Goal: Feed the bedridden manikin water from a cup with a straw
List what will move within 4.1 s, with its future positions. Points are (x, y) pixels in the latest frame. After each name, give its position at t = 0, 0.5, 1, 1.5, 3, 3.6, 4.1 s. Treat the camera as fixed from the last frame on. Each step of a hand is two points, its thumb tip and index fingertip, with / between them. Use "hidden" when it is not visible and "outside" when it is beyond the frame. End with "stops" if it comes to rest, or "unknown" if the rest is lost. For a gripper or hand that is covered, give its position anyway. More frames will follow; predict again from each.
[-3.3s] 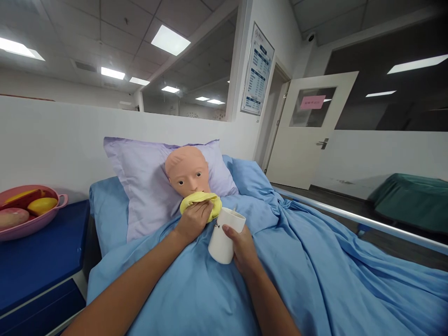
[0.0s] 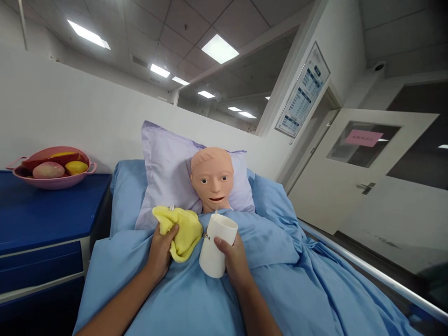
yellow cloth: (180, 231) (181, 232) (180, 232) (181, 235) (225, 209) (189, 233) outside
white cup with straw: (218, 245) (220, 242) (216, 244) (221, 245) (232, 244) (232, 243) (175, 219)
left hand: (179, 223)/(176, 216) (181, 225)/(177, 216) (180, 225)/(176, 216) (186, 230)/(179, 223) (233, 218)/(240, 216) (190, 230)/(196, 226) (9, 196)/(23, 191)
right hand: (215, 237)/(215, 224) (221, 228)/(217, 221) (217, 233)/(212, 225) (220, 238)/(221, 225) (240, 228)/(239, 221) (238, 232)/(235, 227) (160, 205)/(172, 210)

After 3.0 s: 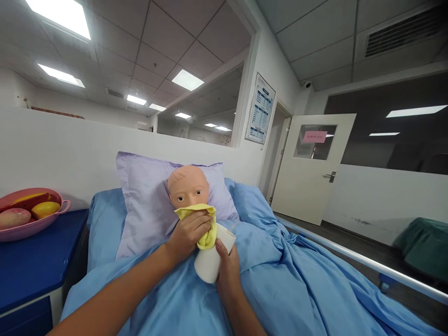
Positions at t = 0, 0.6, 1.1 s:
yellow cloth: (200, 222) (166, 253) outside
white cup with straw: (213, 256) (213, 255) (153, 243)
left hand: (208, 229)/(214, 226) (167, 250)/(173, 245) outside
right hand: (216, 238)/(218, 231) (215, 242)/(216, 238) (137, 232)/(152, 234)

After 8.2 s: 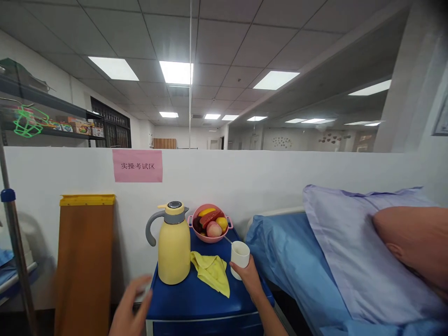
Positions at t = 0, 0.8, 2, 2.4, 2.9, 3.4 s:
white cup with straw: (239, 259) (236, 297) outside outside outside outside
yellow thermos jug with grey handle: (173, 245) (167, 252) outside outside outside outside
left hand: (151, 288)/(150, 277) (166, 212)/(164, 216) outside/(265, 302) outside/(277, 317) outside/(283, 320) outside/(287, 324)
right hand: (232, 261)/(241, 252) (228, 292)/(239, 281) outside outside outside outside

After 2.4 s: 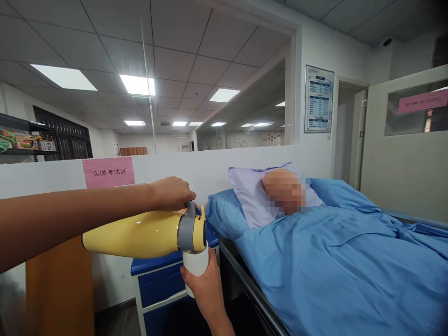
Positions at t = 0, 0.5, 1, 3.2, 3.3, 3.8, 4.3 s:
yellow cloth: (179, 235) (179, 235) (179, 235) (179, 235) (179, 235) (188, 234) (188, 230)
white cup with straw: (196, 268) (195, 268) (194, 271) (207, 262) (210, 263) (240, 261) (239, 260)
yellow thermos jug with grey handle: (146, 233) (146, 233) (144, 236) (150, 222) stops
left hand: (193, 206)/(184, 203) (194, 206)/(186, 204) (191, 207)/(188, 205) (149, 226)/(149, 222) (161, 235)/(163, 227) (186, 238)/(188, 237) (181, 234)/(184, 229)
right hand: (186, 267)/(197, 249) (186, 267)/(196, 250) (185, 269)/(196, 250) (199, 260)/(207, 255) (203, 259)/(211, 255) (232, 255)/(242, 249) (231, 254)/(241, 245)

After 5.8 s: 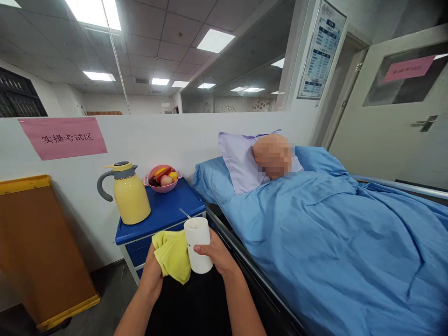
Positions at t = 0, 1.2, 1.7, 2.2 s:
yellow cloth: (172, 254) (195, 265) (181, 244) (180, 248)
white cup with straw: (199, 245) (213, 240) (206, 251) (214, 242)
left hand: (174, 242)/(168, 234) (184, 242)/(185, 238) (180, 230)/(165, 212) (176, 239)/(166, 224)
right hand: (193, 248)/(192, 229) (209, 242)/(206, 225) (204, 257)/(196, 235) (216, 238)/(204, 222)

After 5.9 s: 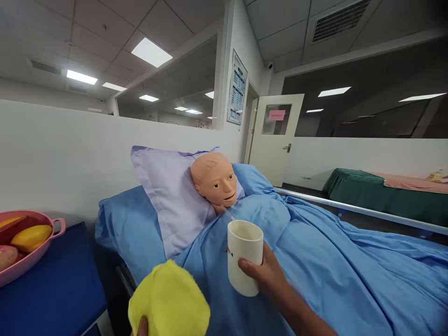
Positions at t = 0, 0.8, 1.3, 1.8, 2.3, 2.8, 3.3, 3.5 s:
yellow cloth: hidden (220, 232) (216, 237) (215, 239) stops
white cup with straw: (245, 258) (253, 227) (251, 229) (251, 231) stops
right hand: (237, 257)/(234, 238) (248, 225)/(245, 212) (245, 228)/(241, 214) (245, 228)/(241, 216) (246, 228)/(238, 215) stops

